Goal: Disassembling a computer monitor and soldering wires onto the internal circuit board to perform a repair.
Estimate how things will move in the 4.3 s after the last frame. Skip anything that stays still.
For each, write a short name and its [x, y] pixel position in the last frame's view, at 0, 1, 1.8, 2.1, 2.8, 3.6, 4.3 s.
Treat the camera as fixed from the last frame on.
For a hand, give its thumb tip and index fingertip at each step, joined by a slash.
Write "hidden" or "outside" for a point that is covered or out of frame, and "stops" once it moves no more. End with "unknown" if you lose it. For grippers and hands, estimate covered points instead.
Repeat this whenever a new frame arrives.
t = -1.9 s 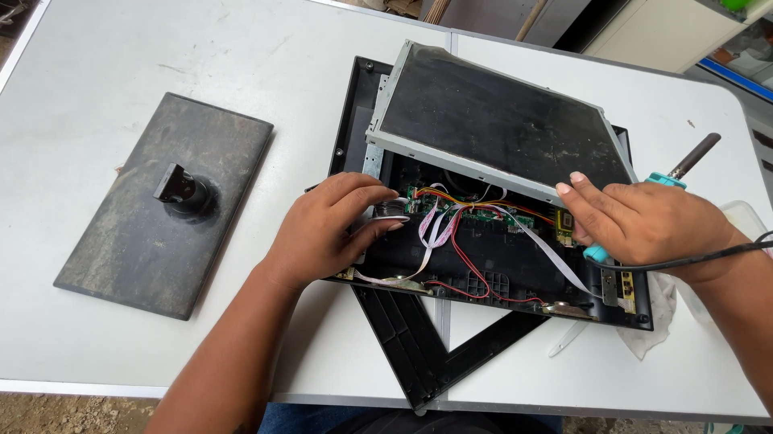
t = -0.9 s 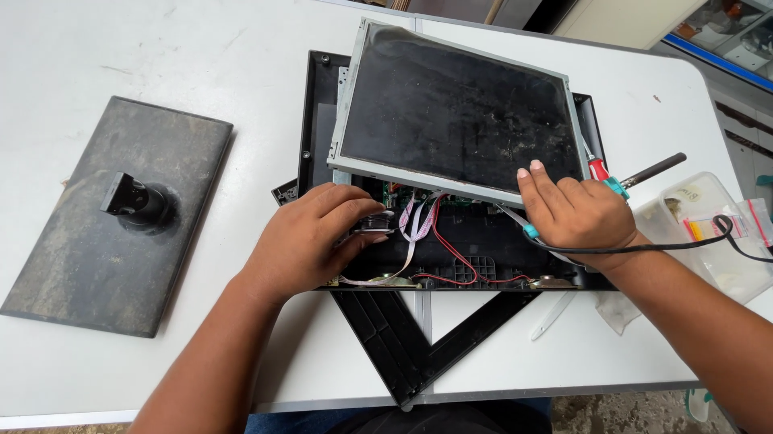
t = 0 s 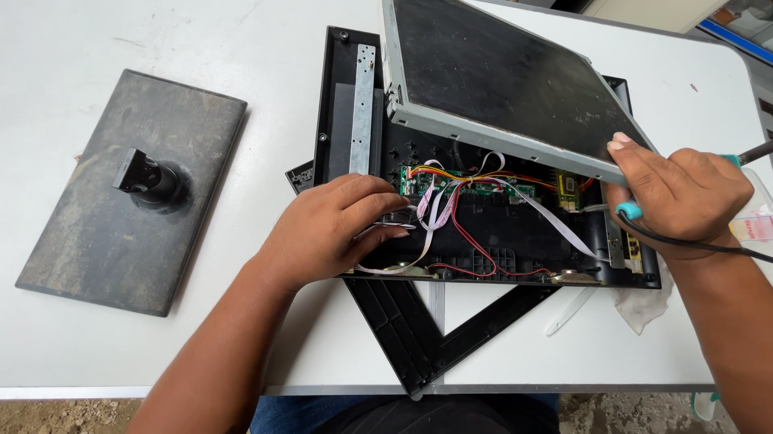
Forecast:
metal-framed LCD panel: [507, 84] [646, 76] [665, 83] [653, 85] [641, 91] [591, 105] [513, 116]
teal soldering iron: [726, 164] [700, 193] [721, 204] [705, 211] [703, 222] [678, 224] [727, 186]
right hand: [641, 170]/[616, 144] [656, 138]/[673, 151] [679, 162]/[703, 158] [656, 169]/[680, 158] [658, 180]/[663, 160] [648, 169]/[660, 164] [656, 194]/[620, 164]

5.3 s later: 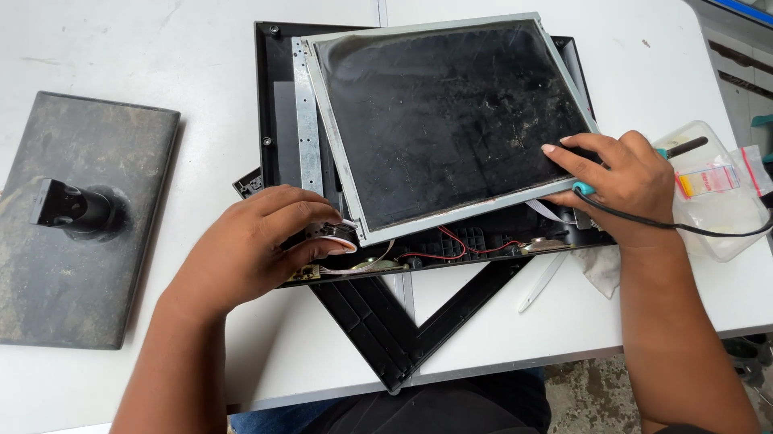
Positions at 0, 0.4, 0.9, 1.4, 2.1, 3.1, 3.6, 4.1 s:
metal-framed LCD panel: [447, 124] [444, 130] [451, 131] [451, 131] [451, 131] [469, 118] [474, 126] [471, 120]
teal soldering iron: [652, 158] [624, 185] [654, 209] [737, 311] [614, 333] [657, 251] [664, 252] [663, 228]
spool of solder wire: [335, 235] [329, 239] [282, 211] [376, 241] [571, 299] [735, 209] [745, 212] [744, 184]
left hand: [336, 249]/[335, 220] [325, 246]/[343, 224] [267, 228]/[253, 188] [368, 259]/[362, 221] [589, 387]/[597, 322] [417, 226]/[437, 211] [393, 224]/[420, 213] [393, 230]/[421, 220]
right hand: [537, 181]/[551, 149] [558, 174]/[570, 153] [725, 221]/[653, 176] [652, 296]/[642, 250] [562, 308]/[572, 288] [721, 218]/[747, 215] [730, 219]/[759, 217] [729, 192]/[751, 189]

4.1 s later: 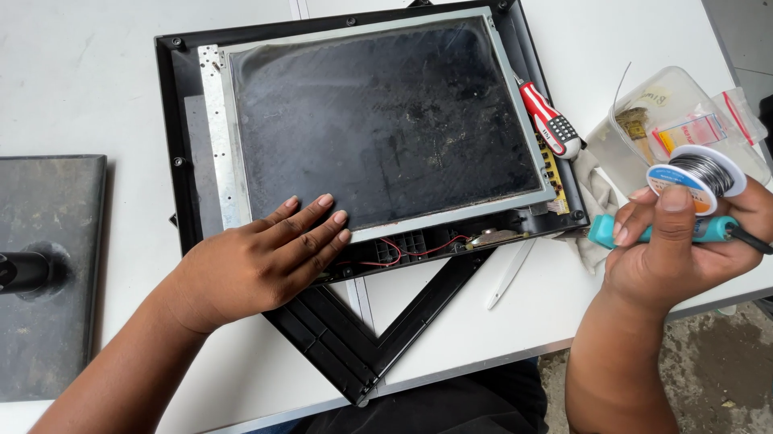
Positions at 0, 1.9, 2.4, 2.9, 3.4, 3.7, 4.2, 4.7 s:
teal soldering iron: [611, 231] hidden hidden hidden [583, 235] [581, 249] [566, 257] [564, 259]
spool of solder wire: [697, 178] hidden hidden hidden [572, 157] [561, 169] [548, 176] [555, 174]
left hand: [314, 249]/[341, 237] [258, 259]/[265, 248] [232, 288]/[188, 248] [290, 280]/[223, 210] [281, 272]/[224, 201] [276, 272]/[227, 205] [270, 271]/[225, 201] [264, 272]/[224, 208]

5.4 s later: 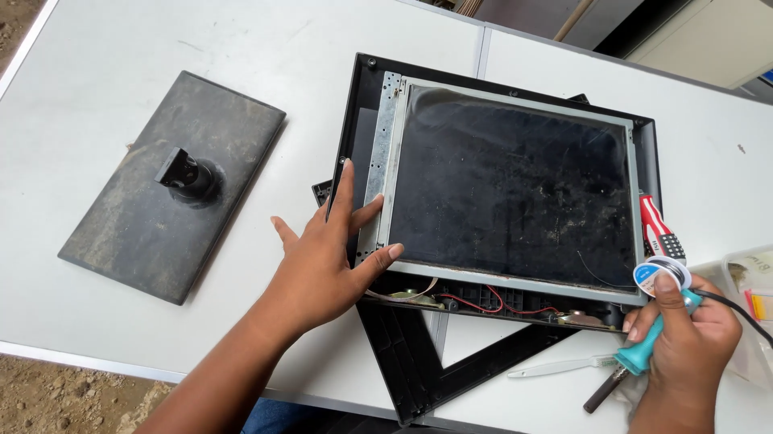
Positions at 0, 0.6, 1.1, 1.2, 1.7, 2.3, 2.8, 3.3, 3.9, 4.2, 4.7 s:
teal soldering iron: [636, 356] [634, 355] [628, 355] [629, 356] [632, 360] [633, 367] [629, 366] [633, 367] [649, 374] [682, 372] [687, 394]
spool of solder wire: [662, 276] [657, 276] [650, 274] [649, 275] [651, 278] [647, 282] [647, 283] [641, 284] [670, 292] outside [707, 338]
left hand: [397, 246]/[349, 165] [415, 216]/[364, 178] [386, 206]/[388, 185] [381, 207]/[391, 183] [383, 210]/[399, 185] [376, 200]/[397, 179] [389, 197]/[400, 193] [376, 201]/[392, 182] [390, 211]/[398, 180] [392, 235]/[424, 233] [585, 329]/[600, 312]
right hand: [659, 269]/[660, 287] [652, 270]/[654, 275] [645, 271]/[649, 278] [646, 270]/[647, 280] [649, 274]/[648, 278] [649, 281]/[648, 279] [647, 281]/[650, 279] [644, 288]/[643, 284] [679, 291]/[668, 299] outside/[765, 306] [722, 367]/[687, 356]

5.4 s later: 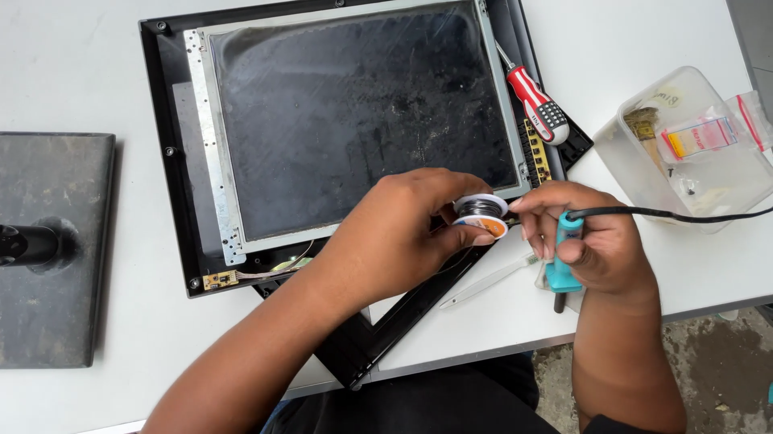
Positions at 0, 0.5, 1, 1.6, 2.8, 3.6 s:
metal-framed LCD panel: [362, 123] [362, 123] [362, 123] [357, 115] [351, 103] [351, 106]
teal soldering iron: [564, 268] [585, 193] [522, 121] [443, 154] [538, 119] [547, 106]
spool of solder wire: [481, 217] [328, 171] [339, 196] [360, 202] [383, 252] [360, 250]
left hand: [488, 237]/[491, 200] [345, 189]/[294, 188] [332, 210]/[318, 198] [357, 217]/[343, 195] [373, 259]/[384, 235] [349, 259]/[362, 233]
right hand: [569, 249]/[526, 213] [737, 109]/[693, 163] [589, 172]/[542, 138] [445, 209]/[446, 197] [461, 175]/[511, 167] [459, 170]/[522, 150]

